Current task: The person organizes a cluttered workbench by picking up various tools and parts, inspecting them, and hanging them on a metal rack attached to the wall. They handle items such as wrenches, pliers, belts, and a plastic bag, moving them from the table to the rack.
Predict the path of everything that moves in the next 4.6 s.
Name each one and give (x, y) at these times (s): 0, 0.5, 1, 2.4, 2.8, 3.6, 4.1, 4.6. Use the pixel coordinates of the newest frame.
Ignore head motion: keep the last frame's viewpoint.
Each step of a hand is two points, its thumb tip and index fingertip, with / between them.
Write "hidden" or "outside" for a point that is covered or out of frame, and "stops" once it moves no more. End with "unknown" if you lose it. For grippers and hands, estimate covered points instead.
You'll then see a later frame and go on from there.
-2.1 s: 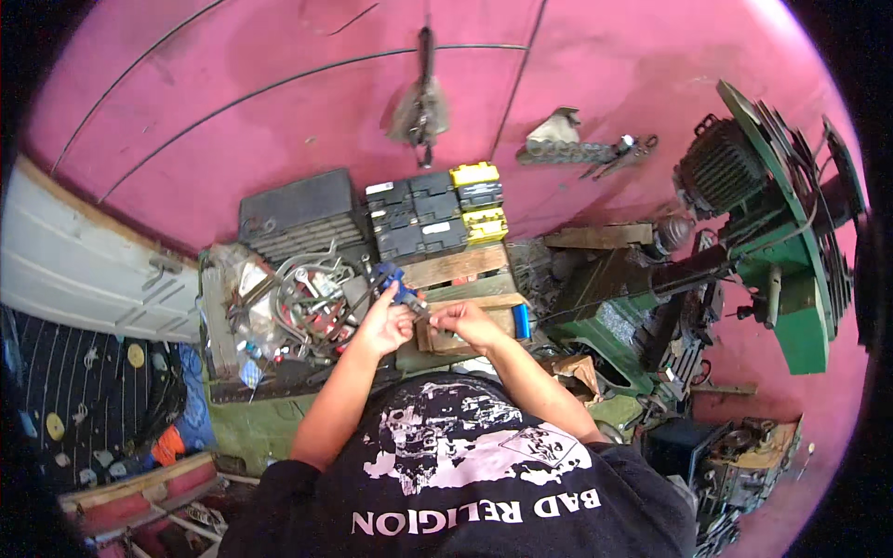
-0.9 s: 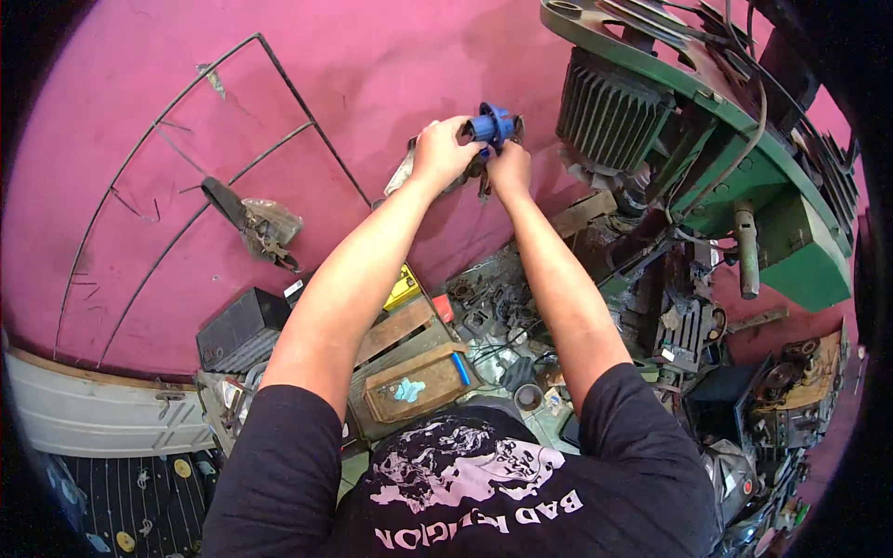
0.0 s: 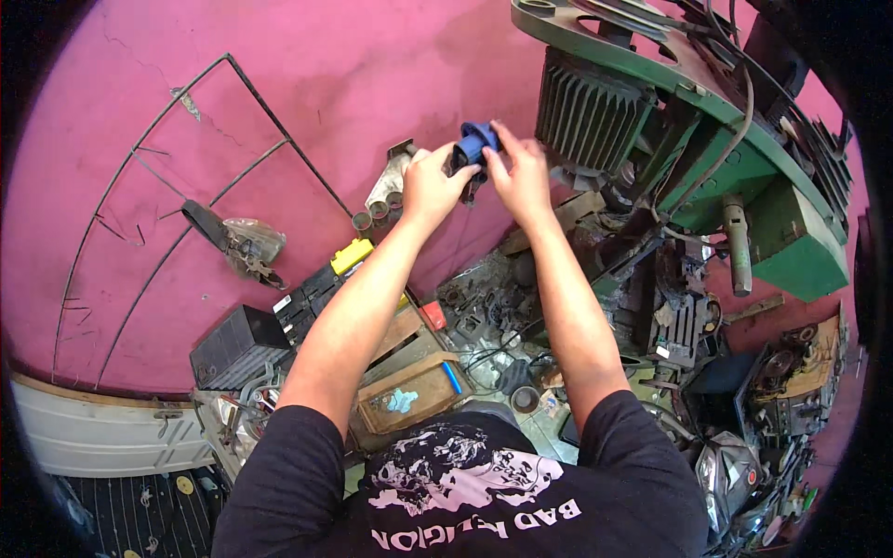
blue-headed tool: (476, 142) (475, 143) (487, 145) (495, 150) stops
metal T-handle wrench: hidden hidden hidden hidden hidden hidden (309, 431) (332, 428)
left hand: (473, 165)/(458, 142) (467, 164)/(449, 138) (469, 173)/(460, 133) (324, 446)/(313, 437) (293, 458)/(274, 446) (309, 463)/(308, 461) (305, 454)/(302, 438) (324, 468)/(321, 459)
right hand: (484, 150)/(492, 119) (479, 156)/(493, 126) (488, 172)/(514, 142) (353, 421)/(345, 411) (324, 433)/(311, 417) (337, 427)/(333, 421) (327, 423)/(315, 418) (338, 416)/(325, 413)

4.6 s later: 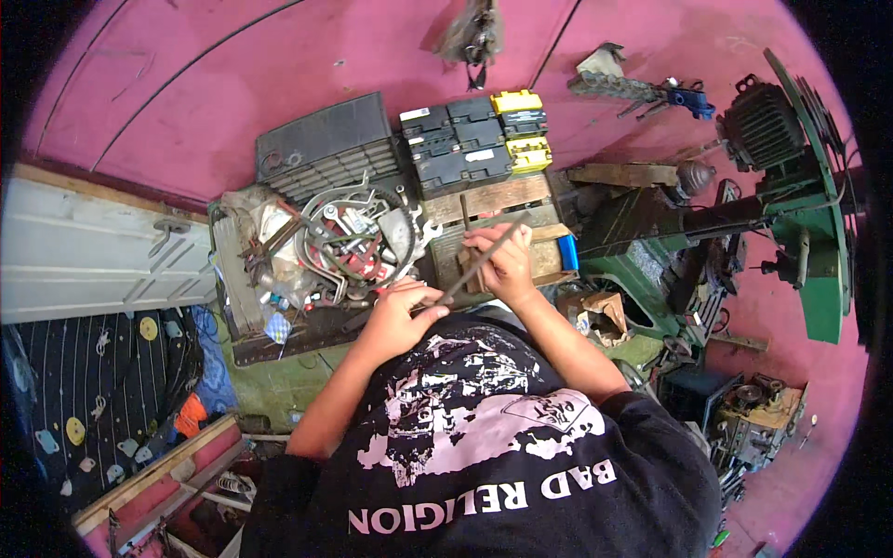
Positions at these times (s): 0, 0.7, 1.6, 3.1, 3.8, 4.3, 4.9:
metal T-handle wrench: (481, 261) (688, 150) (588, 77) stops
left hand: (445, 313)/(441, 300) (639, 219)/(635, 202) (597, 74)/(592, 81) (345, 315)/(328, 305) (350, 291)/(333, 274) (315, 296)/(308, 286) (259, 261)/(254, 268)
right hand: (478, 252)/(470, 243) (650, 140)/(654, 131) (582, 72)/(577, 58) (420, 290)/(405, 268) (408, 284)/(406, 270) (394, 297)/(388, 275) (314, 235)/(304, 209)

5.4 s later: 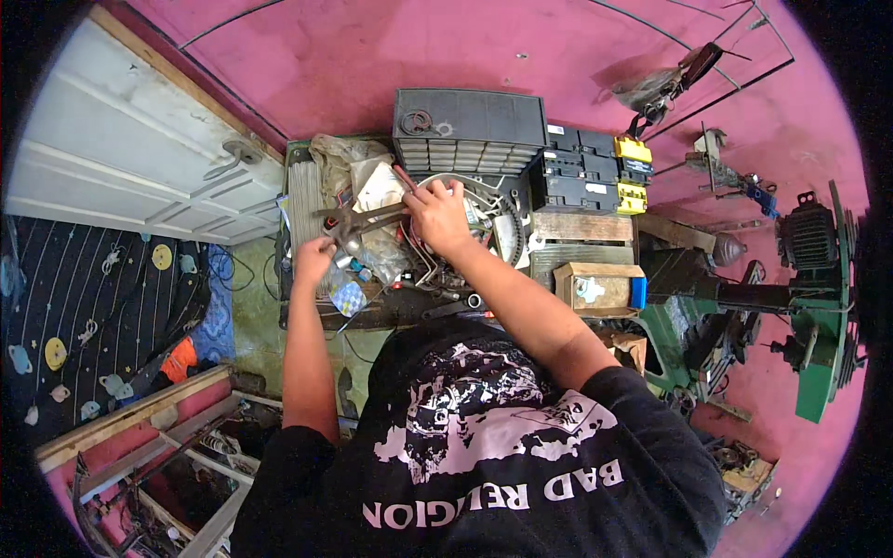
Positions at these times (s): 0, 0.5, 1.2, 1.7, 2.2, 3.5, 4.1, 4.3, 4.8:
large rusty pliers: (363, 219) (440, 226) (741, 174) (755, 152) (770, 165) (745, 168) stops
curved metal band with brackets: (447, 183) (447, 183) (447, 183) (447, 183) (447, 183) (447, 183) (447, 183) (447, 183) (413, 201)
left hand: (332, 247)/(330, 243) (360, 237)/(311, 204) (759, 196)/(766, 160) (767, 171)/(768, 146) (766, 176)/(772, 152) (481, 303)/(474, 292) (434, 284)/(433, 284) (429, 288)/(433, 289) (349, 254)/(362, 251)
right hand: (408, 210)/(407, 201) (543, 245)/(546, 226) (720, 211)/(725, 202) (737, 170)/(737, 163) (771, 176)/(777, 151) (602, 279)/(597, 263) (485, 257)/(507, 235) (498, 255)/(506, 232) (455, 247)/(456, 220)

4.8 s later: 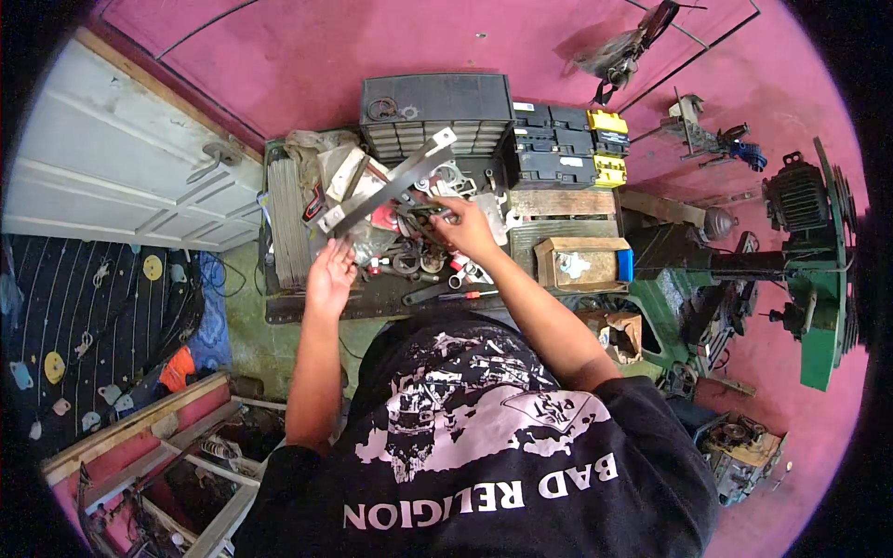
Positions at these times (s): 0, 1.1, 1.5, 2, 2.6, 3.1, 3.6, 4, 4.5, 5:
curved metal band with brackets: (389, 186) (385, 155) (400, 157) stops
reddish-brown sanding belt loop: hidden (455, 212) (457, 219) (474, 216) (488, 220) (481, 206) (526, 229) (537, 234) (517, 235) (509, 233)
reddish-brown sanding belt loop: hidden hidden hidden hidden (504, 226) (524, 230) (550, 236) (561, 244) (543, 247) (531, 244)
reddish-brown sanding belt loop: hidden hidden hidden hidden (497, 232) (517, 234) (543, 238) (553, 248) (537, 251) (524, 248)
left hand: (329, 242)/(342, 238) (338, 218)/(341, 206) (388, 237)/(382, 222) (449, 243)/(424, 211) (470, 254)/(463, 228) (475, 225)/(467, 210) (527, 244)/(523, 224) (516, 242)/(512, 224) (527, 243)/(524, 223) (486, 242)/(482, 230)
right hand: (433, 228)/(433, 203) (478, 201)/(484, 197) (481, 225)/(490, 225) (508, 216)/(510, 208) (509, 231)/(496, 208) (497, 203)/(491, 194) (531, 234)/(519, 204) (568, 230)/(564, 223) (511, 257)/(510, 243) (536, 229)/(538, 223)

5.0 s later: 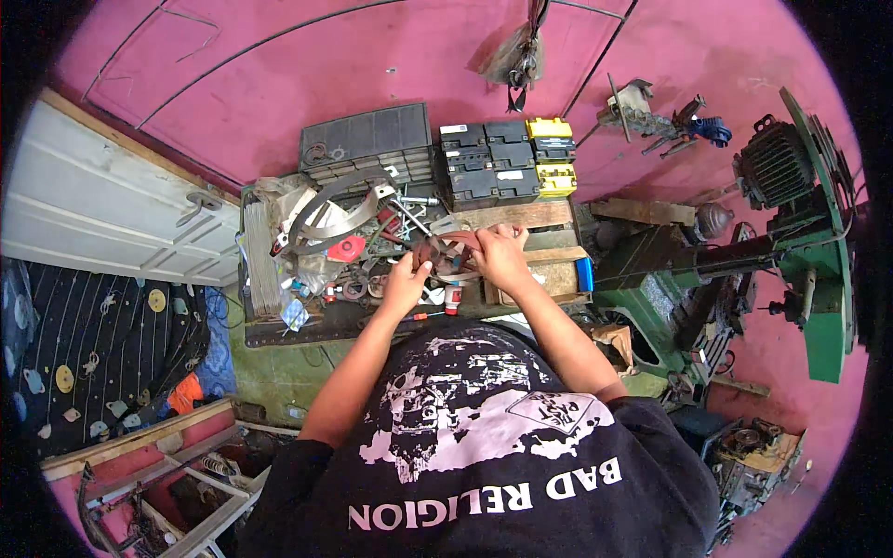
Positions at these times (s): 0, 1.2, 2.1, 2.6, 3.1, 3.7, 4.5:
reddish-brown sanding belt loop: (449, 254) (438, 266) (401, 251) (416, 233) (434, 241) (435, 231) outside
reddish-brown sanding belt loop: (452, 262) (440, 286) (424, 273) stops
reddish-brown sanding belt loop: (446, 266) (442, 293) (432, 280) stops
left hand: (429, 264)/(426, 254) (419, 292)/(409, 273) (379, 271)/(355, 249) (379, 253)/(374, 245) (392, 255)/(383, 254) (396, 251)/(385, 246) outside
right hand: (474, 247)/(477, 241) (464, 260)/(470, 255) (451, 251)/(455, 244) (466, 228)/(459, 214) (475, 232)/(471, 224) (470, 228)/(468, 215) outside

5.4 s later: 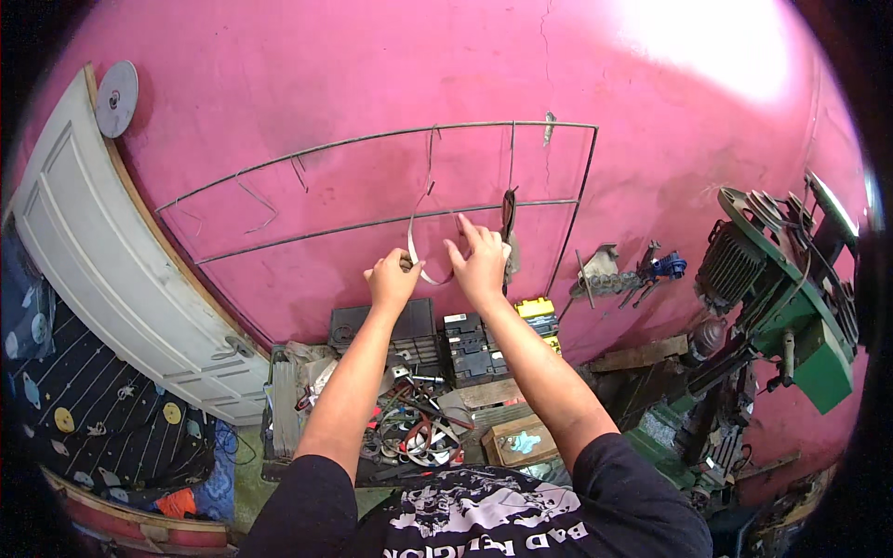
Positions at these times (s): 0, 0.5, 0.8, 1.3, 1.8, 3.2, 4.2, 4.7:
reddish-brown sanding belt loop: (440, 246) (446, 226) stops
reddish-brown sanding belt loop: (428, 438) (428, 438) (439, 436) (441, 426) (454, 385) (452, 223) stops
reddish-brown sanding belt loop: (437, 444) (437, 444) (437, 444) (437, 444) (437, 444) (437, 444) (434, 432) (430, 408)
left hand: (423, 263)/(409, 261) (422, 391)/(412, 380) (436, 466)/(436, 447) (436, 445)/(432, 438) (418, 401)/(409, 392) (432, 390)/(422, 373) (419, 446)/(419, 442) (397, 425)/(393, 416)
right hand: (448, 245)/(460, 218) (450, 405)/(445, 389) (460, 456)/(452, 448) (454, 429)/(455, 421) (498, 362)/(497, 350) (458, 391)/(450, 372) (457, 446)/(454, 440) (477, 406)/(478, 397)

